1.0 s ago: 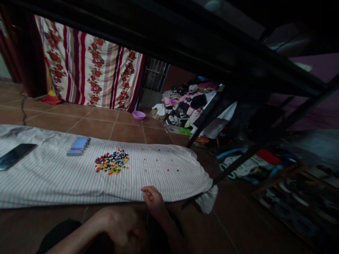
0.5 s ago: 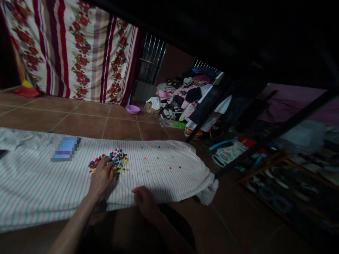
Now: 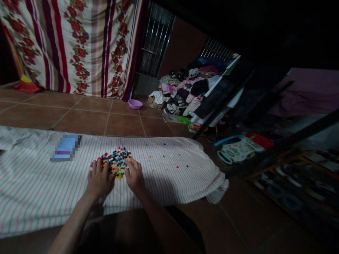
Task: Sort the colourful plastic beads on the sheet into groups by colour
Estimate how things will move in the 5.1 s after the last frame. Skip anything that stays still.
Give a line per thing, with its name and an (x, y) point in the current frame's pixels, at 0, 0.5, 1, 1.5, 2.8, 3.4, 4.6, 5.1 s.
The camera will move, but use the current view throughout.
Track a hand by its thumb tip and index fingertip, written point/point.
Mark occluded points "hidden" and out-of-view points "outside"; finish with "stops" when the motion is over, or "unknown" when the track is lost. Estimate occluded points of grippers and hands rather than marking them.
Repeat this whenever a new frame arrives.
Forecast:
light blue bead: hidden hidden hidden hidden hidden (118, 161) (142, 152) (173, 147)
left hand: (111, 174)/(107, 163) (115, 174)/(111, 164) (112, 179)/(110, 167) (113, 179)/(111, 168) (102, 175)/(104, 170) (104, 174)/(106, 169) (109, 170)/(107, 166) (110, 167)/(106, 166)
right hand: (127, 170)/(125, 163) (126, 172)/(124, 165) (125, 173)/(123, 166) (129, 171)/(126, 166) (124, 166)/(121, 166) (120, 165)/(119, 164) (142, 155)/(140, 153) (175, 149)/(173, 147)

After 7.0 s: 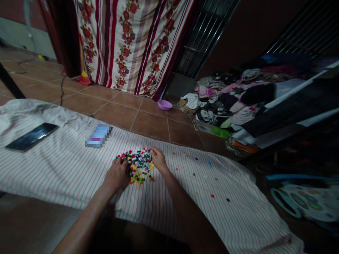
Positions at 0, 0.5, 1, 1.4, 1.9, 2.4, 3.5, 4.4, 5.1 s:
small pale pink bead: hidden hidden hidden hidden hidden hidden (187, 189) (242, 204) (234, 200)
left hand: (126, 171)/(127, 166) (124, 172)/(125, 161) (129, 174)/(128, 162) (134, 177)/(133, 164) (132, 176)/(133, 164) (131, 176)/(132, 166) (139, 176)/(138, 165) stops
right hand: (152, 151)/(148, 150) (139, 156)/(137, 153) (143, 169)/(138, 166) (150, 166)/(146, 162) (140, 162)/(138, 163) (140, 160)/(138, 161) (190, 195)/(185, 190) (248, 208)/(243, 204) (237, 204)/(232, 200)

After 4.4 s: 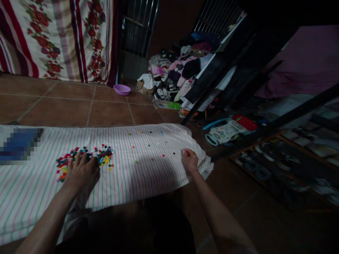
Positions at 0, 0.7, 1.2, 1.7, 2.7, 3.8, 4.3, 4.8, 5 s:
small pale pink bead: (182, 151) (179, 151) (179, 151) (177, 146) (177, 146) (180, 147) (182, 151) stops
right hand: (185, 152)/(183, 151) (180, 152)/(178, 151) (181, 153)/(179, 152) (179, 148)/(177, 147) (179, 148)/(177, 147) (183, 149)/(181, 148) (184, 152)/(182, 152) stops

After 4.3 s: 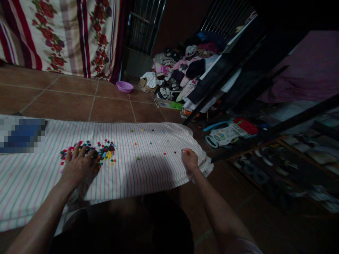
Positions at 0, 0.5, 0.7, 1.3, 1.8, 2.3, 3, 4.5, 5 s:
small pale pink bead: (183, 150) (183, 151) (182, 151) (180, 150) (181, 149) (181, 149) (185, 151) (172, 143) (181, 150)
right hand: (185, 152)/(183, 151) (185, 154)/(183, 152) (184, 153)/(182, 151) (182, 152)/(180, 150) (182, 152)/(179, 150) (182, 152)/(179, 150) (186, 153)/(184, 150) (176, 147)/(172, 144) (181, 155)/(181, 150)

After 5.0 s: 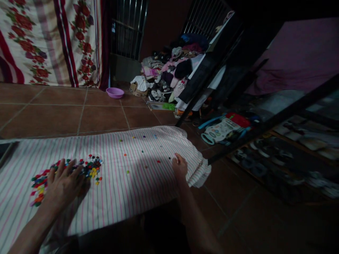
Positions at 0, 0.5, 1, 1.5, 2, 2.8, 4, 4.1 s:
small pale pink bead: (175, 155) (175, 155) (176, 156) (169, 141) (166, 138) (162, 134) hidden hidden
right hand: (176, 160)/(176, 155) (175, 157)/(175, 155) (177, 156)/(177, 155) (171, 142)/(170, 142) unknown

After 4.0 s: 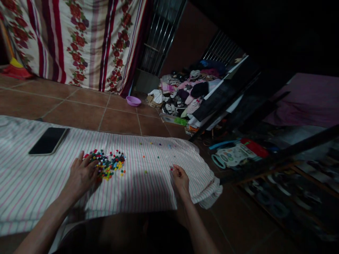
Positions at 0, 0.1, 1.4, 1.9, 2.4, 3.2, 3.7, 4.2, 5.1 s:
left hand: (96, 167)/(98, 164) (97, 167)/(99, 164) (100, 164)/(103, 159) (100, 164)/(102, 159) (101, 164)/(103, 160) (100, 166)/(102, 162) (102, 166)/(103, 162) stops

